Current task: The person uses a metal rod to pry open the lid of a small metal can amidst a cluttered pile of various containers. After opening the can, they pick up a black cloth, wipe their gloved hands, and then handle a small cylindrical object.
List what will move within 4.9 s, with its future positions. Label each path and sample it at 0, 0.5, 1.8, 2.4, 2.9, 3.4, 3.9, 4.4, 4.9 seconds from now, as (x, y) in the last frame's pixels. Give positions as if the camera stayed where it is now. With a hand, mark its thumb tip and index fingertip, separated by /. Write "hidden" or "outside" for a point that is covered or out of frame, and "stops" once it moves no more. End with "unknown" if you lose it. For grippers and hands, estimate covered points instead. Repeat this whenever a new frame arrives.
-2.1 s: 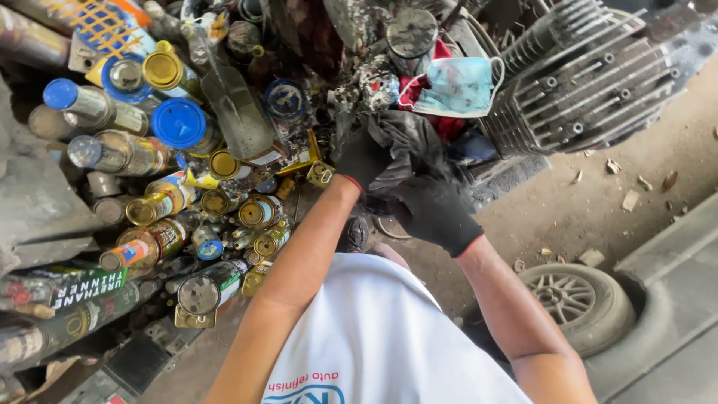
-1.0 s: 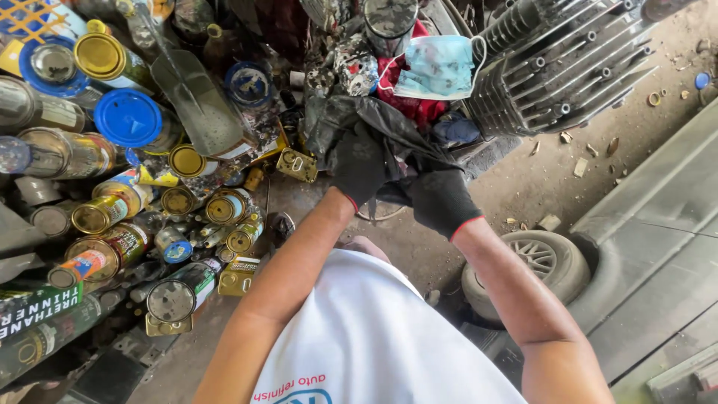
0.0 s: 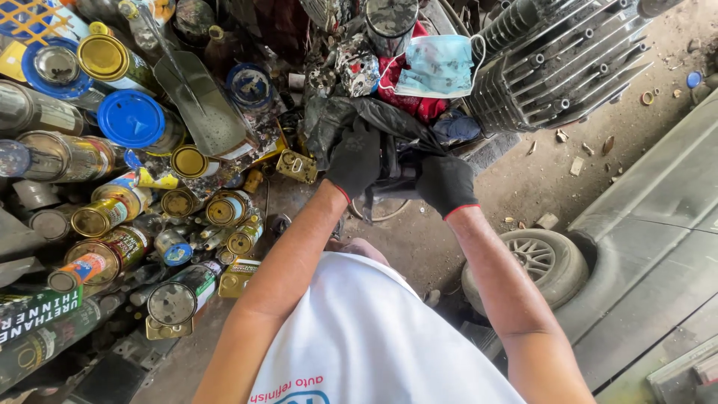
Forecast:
black plastic bag: (393, 144) (394, 142) (387, 147) (377, 140) (341, 199) (290, 242) (380, 158) (453, 40) (425, 23)
small bottle with threaded neck: hidden hidden (448, 146) (415, 164) (386, 225) (330, 243) (411, 214) (441, 154) (410, 125)
small gray bottle cap: hidden hidden (423, 148) (399, 161) (364, 223) (309, 251) (384, 210) (409, 145) (383, 115)
left hand: (375, 153)/(370, 128) (380, 150)/(378, 126) (383, 152)/(365, 121) (359, 151)/(353, 122) (317, 274)/(280, 236) (221, 282)/(222, 261) (356, 156)/(362, 139) outside outside
right hand: (417, 172)/(423, 171) (388, 174)/(405, 159) (438, 161)/(443, 135) (414, 176)/(419, 161) (381, 232)/(382, 215) (323, 257)/(322, 241) (399, 226)/(408, 205) (421, 163)/(439, 138) (392, 135)/(407, 111)

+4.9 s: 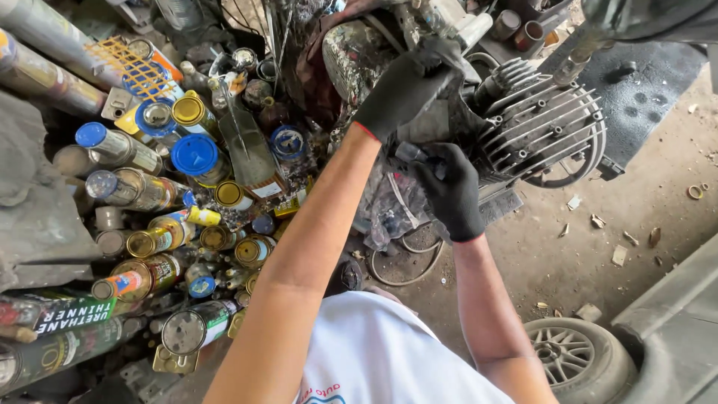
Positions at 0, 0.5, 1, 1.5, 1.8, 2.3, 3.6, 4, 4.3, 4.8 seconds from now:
black plastic bag: (449, 101) (366, 216) stops
small bottle with threaded neck: (429, 162) (443, 178) (262, 262) (114, 379) outside (78, 377) (101, 385) (98, 392) outside (71, 402)
small gray bottle cap: (408, 153) (423, 171) hidden hidden hidden hidden (104, 365) (109, 360) (116, 370) (125, 366)
left hand: (448, 70)/(455, 57) (390, 184)/(379, 138) (264, 283)/(242, 249) (133, 380)/(86, 370) (114, 395)/(63, 391) (112, 370)/(81, 357) (123, 391)/(92, 373) (119, 397)/(89, 377) outside/(55, 397) outside/(40, 396)
right hand: (414, 168)/(427, 151) (426, 185)/(436, 166) (268, 264)/(261, 250) (117, 371)/(103, 353) outside/(49, 392) (65, 397)/(57, 380) (125, 374)/(91, 364) (122, 366)/(105, 346) (130, 377)/(110, 358) (139, 371)/(120, 352)

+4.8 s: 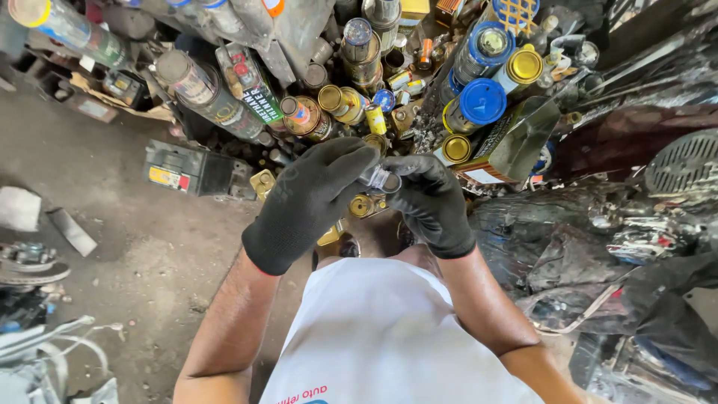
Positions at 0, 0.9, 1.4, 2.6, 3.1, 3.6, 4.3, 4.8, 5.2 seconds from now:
small bottle with threaded neck: (374, 176) (396, 172) (398, 174) (399, 176) (400, 178) stops
left hand: (364, 181)/(372, 151) (369, 177)/(395, 148) (370, 180)/(399, 152) (375, 177)/(399, 152) (377, 179)/(399, 153) (375, 179)/(399, 157) (374, 180)/(399, 153) stops
right hand: (393, 196)/(401, 170) (403, 190)/(405, 167) stops

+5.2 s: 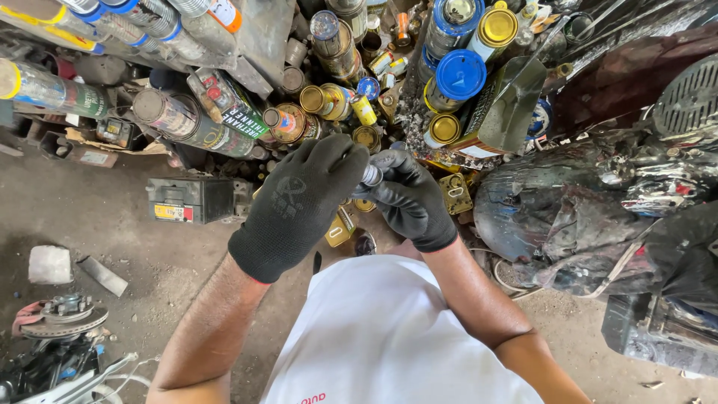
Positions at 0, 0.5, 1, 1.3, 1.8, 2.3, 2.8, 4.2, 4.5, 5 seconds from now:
small bottle with threaded neck: (369, 174) (368, 176) (365, 180) (363, 195) (372, 186) (385, 183) (387, 183) (385, 186) (379, 186) (379, 182)
small gray bottle cap: hidden hidden (382, 184) (397, 197) (391, 189) (398, 186) (397, 187) (400, 191) (400, 192) (451, 168)
left hand: (344, 187)/(361, 150) (345, 188)/(362, 152) (347, 187)/(359, 155) (355, 201)/(359, 170) (360, 191)/(365, 163) (369, 189)/(380, 162) (366, 189)/(381, 163) (375, 187)/(383, 161) (368, 190)/(377, 162) (380, 194)/(378, 163)
right hand: (381, 184)/(376, 164) (381, 185)/(375, 164) (389, 194)/(386, 171) (406, 210)/(405, 188) (401, 200)/(393, 180) (403, 195)/(396, 174) (403, 197)/(397, 174) (409, 201)/(401, 179) (409, 203)/(403, 182) (460, 180)/(457, 163)

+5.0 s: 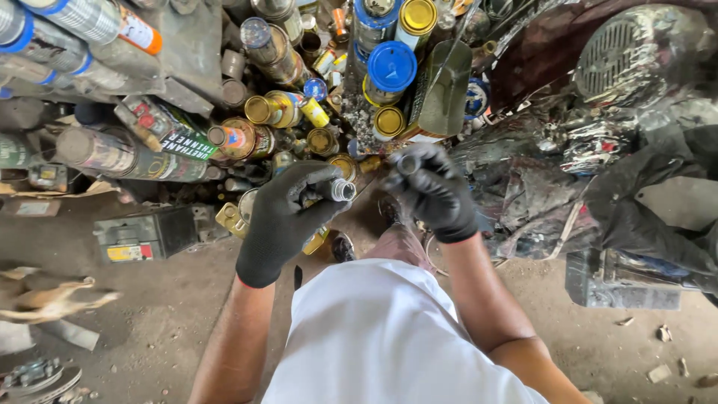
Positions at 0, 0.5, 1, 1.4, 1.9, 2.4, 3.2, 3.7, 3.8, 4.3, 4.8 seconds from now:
small bottle with threaded neck: (338, 190) (346, 177) (343, 176) (335, 179) (343, 181) (349, 184) (349, 187) (351, 189) (349, 186) (344, 191) (333, 196)
small gray bottle cap: (408, 164) (434, 101) (429, 111) (383, 167) (360, 186) hidden hidden hidden hidden (366, 186) hidden
left hand: (341, 201)/(333, 170) (348, 190)/(339, 160) (345, 190)/(335, 159) (336, 188)/(330, 159) (324, 190)/(334, 160) (323, 197)/(340, 165) (325, 201)/(339, 167) (327, 201)/(340, 172) (326, 198)/(339, 169) (333, 197)/(341, 169) (338, 207)/(327, 179)
right hand: (419, 174)/(414, 158) (436, 99)/(434, 93) (428, 109)/(428, 104) (396, 173)/(392, 156) (367, 193)/(358, 173) (367, 193)/(358, 176) (365, 193)/(355, 177) (368, 195)/(357, 177) (368, 196)/(358, 177) (379, 195)/(368, 174) (430, 122)/(426, 116)

